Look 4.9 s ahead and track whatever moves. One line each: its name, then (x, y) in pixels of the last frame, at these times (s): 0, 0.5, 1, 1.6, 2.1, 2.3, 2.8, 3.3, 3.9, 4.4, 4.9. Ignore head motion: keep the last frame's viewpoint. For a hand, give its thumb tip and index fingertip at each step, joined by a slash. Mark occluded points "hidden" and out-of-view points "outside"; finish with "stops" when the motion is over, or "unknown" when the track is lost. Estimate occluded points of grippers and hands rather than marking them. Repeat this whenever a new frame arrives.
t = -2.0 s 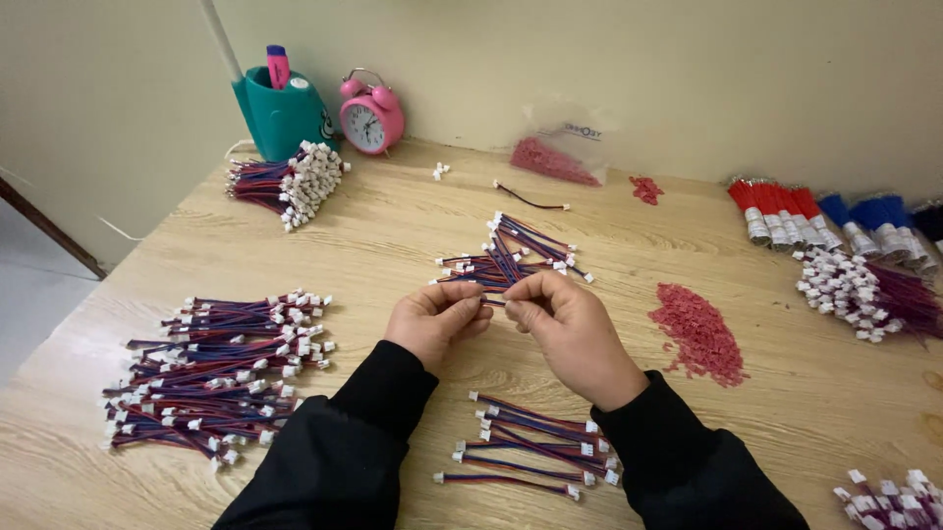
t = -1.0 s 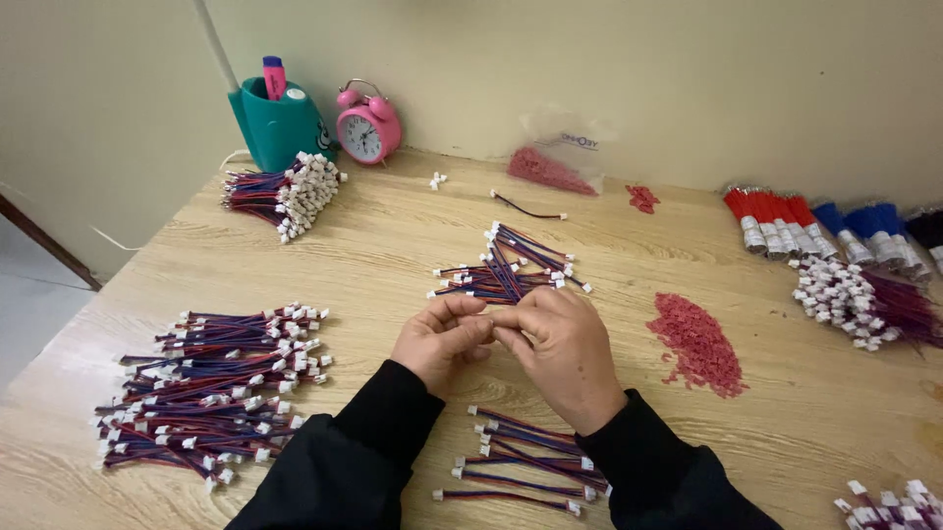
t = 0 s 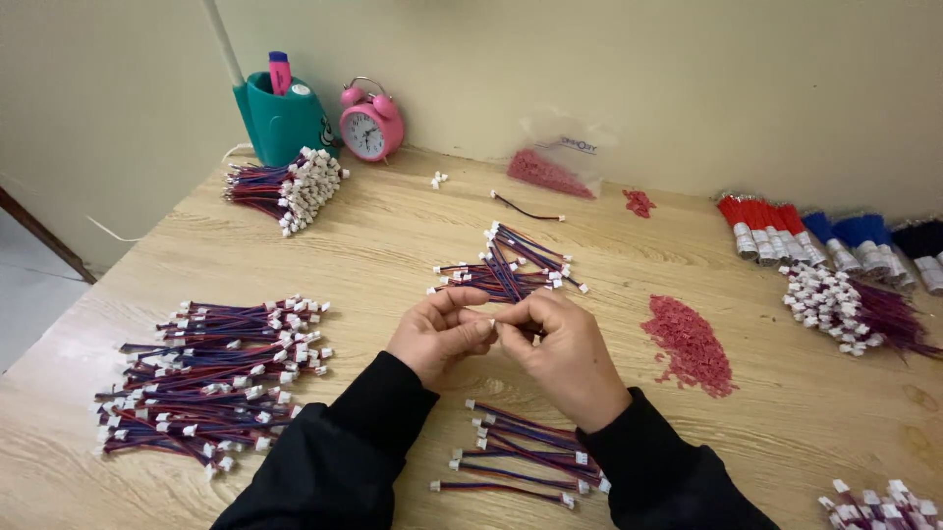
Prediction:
short red-blue cable with white connectors: (495, 325) (544, 387) (554, 417) stops
short red-blue cable with white connectors: hidden (513, 291) (497, 295) (512, 309) (516, 318) (513, 330) (492, 314) (494, 321) (493, 328) (499, 327) (509, 402)
left hand: (490, 325)/(484, 299) (494, 367)/(498, 337) (459, 297)/(443, 279) (464, 314)/(468, 300) (472, 318)/(473, 304) (482, 317)/(485, 315) (477, 310)/(476, 302) (490, 320)/(484, 294) (492, 323)/(485, 297) (500, 327)/(499, 302) (477, 321)/(486, 311)
right hand: (501, 326)/(495, 319) (517, 302)/(524, 295) (520, 310)/(528, 309) (605, 377)/(603, 369) (597, 348)/(593, 346) (554, 348)/(550, 341) (508, 321)/(502, 310) (494, 322)/(495, 311) (487, 329)/(489, 321) (500, 330)/(495, 321) (503, 304)/(520, 291)

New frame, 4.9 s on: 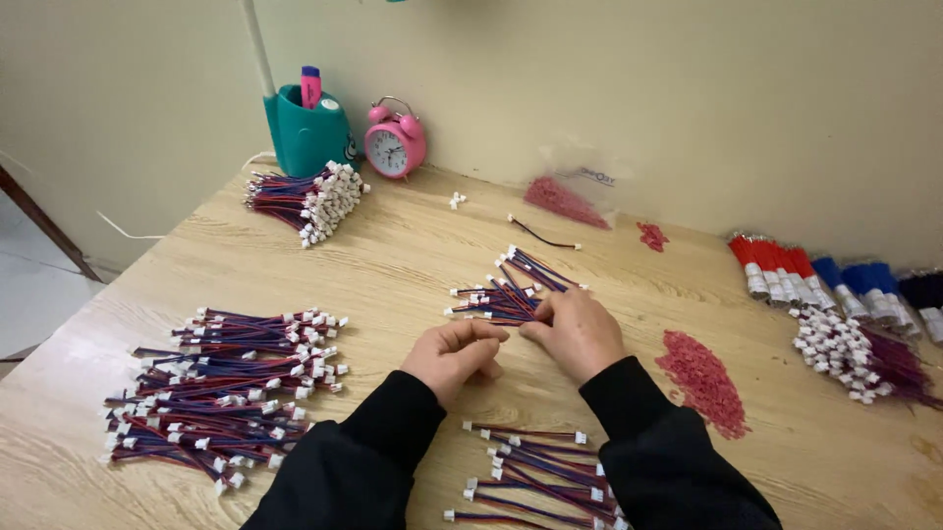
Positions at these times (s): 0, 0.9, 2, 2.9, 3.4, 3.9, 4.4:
short red-blue cable with white connectors: (516, 319) (531, 353) (533, 358) (537, 358) (514, 348) (511, 347) (505, 340)
left hand: (494, 346)/(503, 336) (493, 337)/(494, 335) (495, 342)/(495, 334) (500, 343)/(498, 336) (498, 336)/(495, 328) (499, 332)/(495, 324) (496, 332)/(493, 317)
right hand: (520, 330)/(537, 318) (679, 372)/(661, 351) (631, 364)/(630, 365) (624, 320)/(627, 326) (535, 348)/(535, 331) (525, 354)/(521, 339) (504, 347)/(505, 340)

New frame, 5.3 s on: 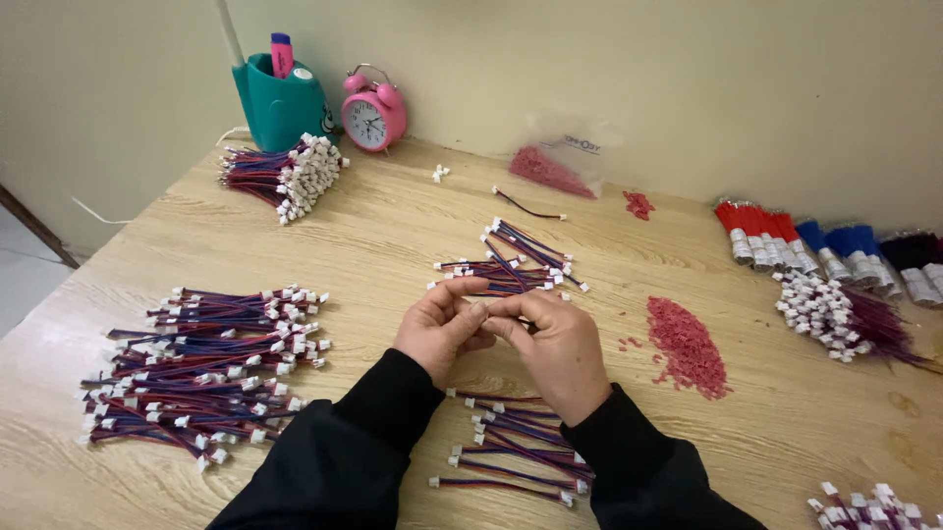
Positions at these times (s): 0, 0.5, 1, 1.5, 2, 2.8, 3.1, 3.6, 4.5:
short red-blue cable with white connectors: (488, 311) (489, 311) (487, 312) (485, 311) (490, 315) (519, 365) (508, 380) stops
short red-blue cable with white connectors: hidden hidden hidden hidden hidden hidden (497, 297) (523, 344) (523, 328)
left hand: (482, 307)/(481, 286) (481, 303)/(481, 282) (483, 305)/(482, 282) (482, 304)/(479, 279) (483, 304)/(480, 274) (492, 319)/(498, 314) (488, 314)/(497, 315) (483, 320)/(484, 309) (482, 319)/(484, 308)
right hand: (485, 315)/(484, 308) (487, 317)/(486, 311) (491, 315)/(485, 308) (494, 315)/(482, 308) (499, 321)/(484, 310) (521, 294)/(535, 287) (533, 286)/(538, 287) (621, 317)/(615, 310) (556, 301)/(565, 294)

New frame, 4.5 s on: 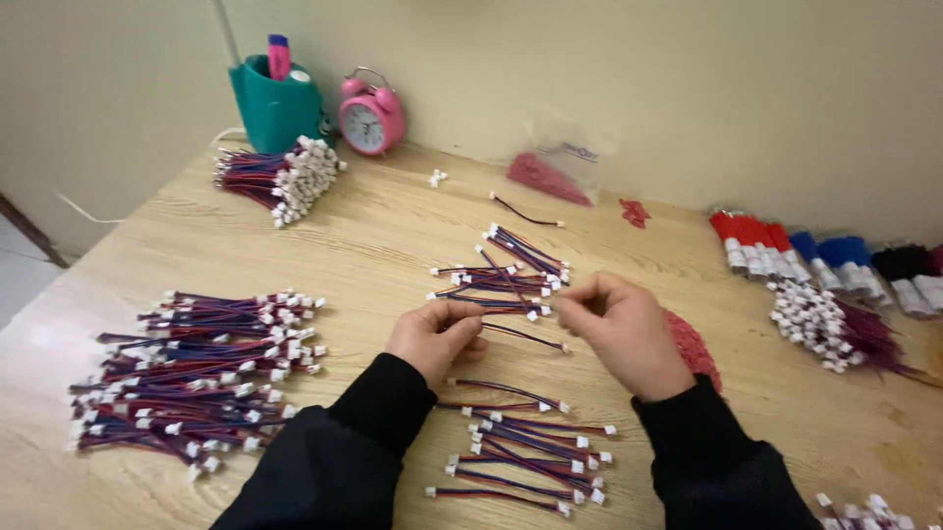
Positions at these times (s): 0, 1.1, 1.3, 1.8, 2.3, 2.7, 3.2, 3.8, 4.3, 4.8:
short red-blue cable with white connectors: (519, 333) (481, 318) (482, 320) (479, 321) (478, 324) (478, 322) (482, 327) (516, 377) (508, 375) (508, 375)
short red-blue cable with white connectors: hidden hidden hidden hidden hidden hidden hidden (485, 302) (501, 317) (502, 360)
left hand: (478, 324)/(480, 313) (478, 317)/(474, 300) (479, 320)/(474, 299) (476, 322)/(473, 298) (477, 324)/(476, 298) (475, 321)/(474, 294) (478, 326)/(475, 296) (483, 349)/(493, 324) (463, 301)/(457, 281) (468, 308)/(468, 312)
right hand: (553, 306)/(562, 300) (477, 322)/(477, 309) (480, 325)/(484, 314) (478, 321)/(475, 314) (475, 329)/(475, 322) (475, 328)/(476, 316) (489, 332)/(483, 321) (509, 300)/(517, 293) (520, 330)/(524, 328) (627, 345)/(623, 338)

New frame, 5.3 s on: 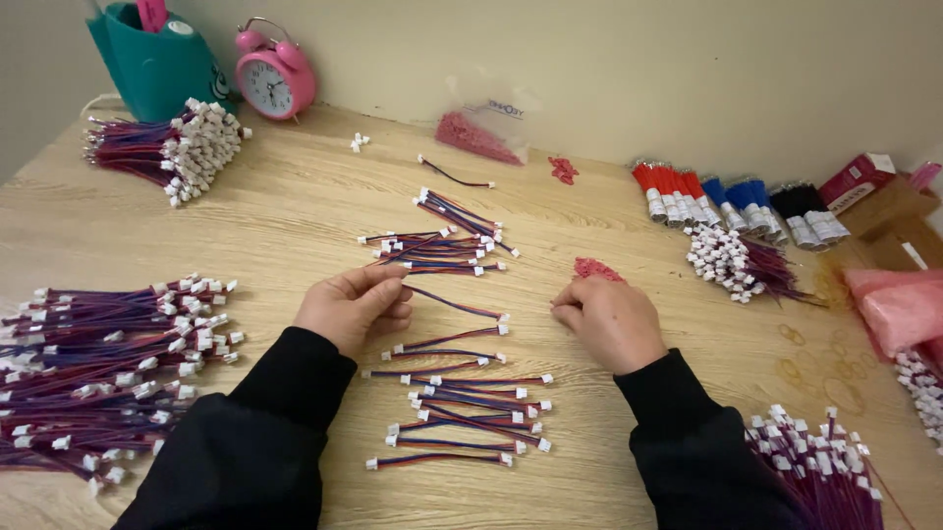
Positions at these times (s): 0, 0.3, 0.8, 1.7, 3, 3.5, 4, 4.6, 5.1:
short red-blue cable with white connectors: (451, 303) (453, 299) (445, 290) (404, 277) (404, 282) (416, 282) (426, 375) stops
short red-blue cable with white connectors: hidden hidden hidden hidden hidden hidden (406, 234) (422, 241) (456, 276)
left hand: (398, 283)/(402, 273) (398, 287)/(404, 275) (400, 281)/(401, 272) (387, 275)/(390, 269) (404, 281)/(399, 262) (420, 285)/(413, 264) (387, 258)/(396, 266) (375, 254)/(369, 242) (408, 278)/(407, 273)
right hand: (558, 312)/(559, 309) (550, 308)/(553, 308) (527, 280)/(528, 276) (413, 288)/(411, 275) (400, 288)/(401, 282) (419, 294)/(414, 287) (441, 233)/(430, 224) (463, 244)/(460, 236) (507, 284)/(503, 277)

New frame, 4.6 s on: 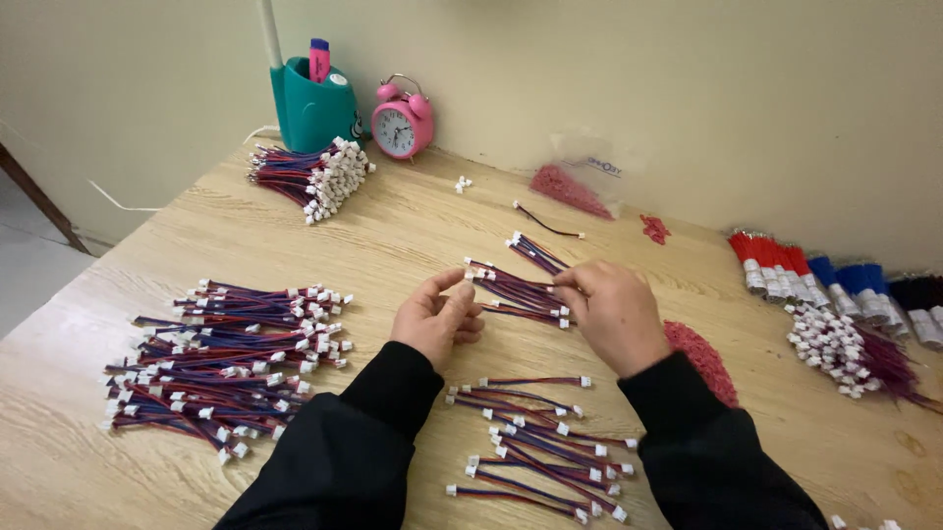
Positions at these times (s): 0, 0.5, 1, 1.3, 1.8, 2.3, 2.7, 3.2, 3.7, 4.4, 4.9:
short red-blue cable with white connectors: (519, 283) (548, 321) (548, 322) (548, 326) (546, 323) (546, 327) (546, 325) (506, 315) (504, 317) (506, 324) (510, 324)
left hand: (472, 289)/(465, 277) (499, 316)/(498, 311) (491, 319)/(492, 310) (493, 320)/(495, 312) (492, 320)/(493, 310) (493, 320)/(495, 312) (495, 318)/(495, 313) (488, 313)/(491, 305) (498, 320)/(492, 298) (503, 324)/(496, 299) (511, 327)/(509, 298)
right hand: (557, 291)/(555, 283) (600, 337)/(598, 330) (640, 360)/(642, 355) (631, 357)/(639, 362) (659, 342)/(660, 335) (643, 407)/(644, 399) (639, 373)/(643, 386) (516, 325)/(514, 305) (507, 322)/(509, 316) (507, 330)/(504, 323) (515, 335)/(511, 325)

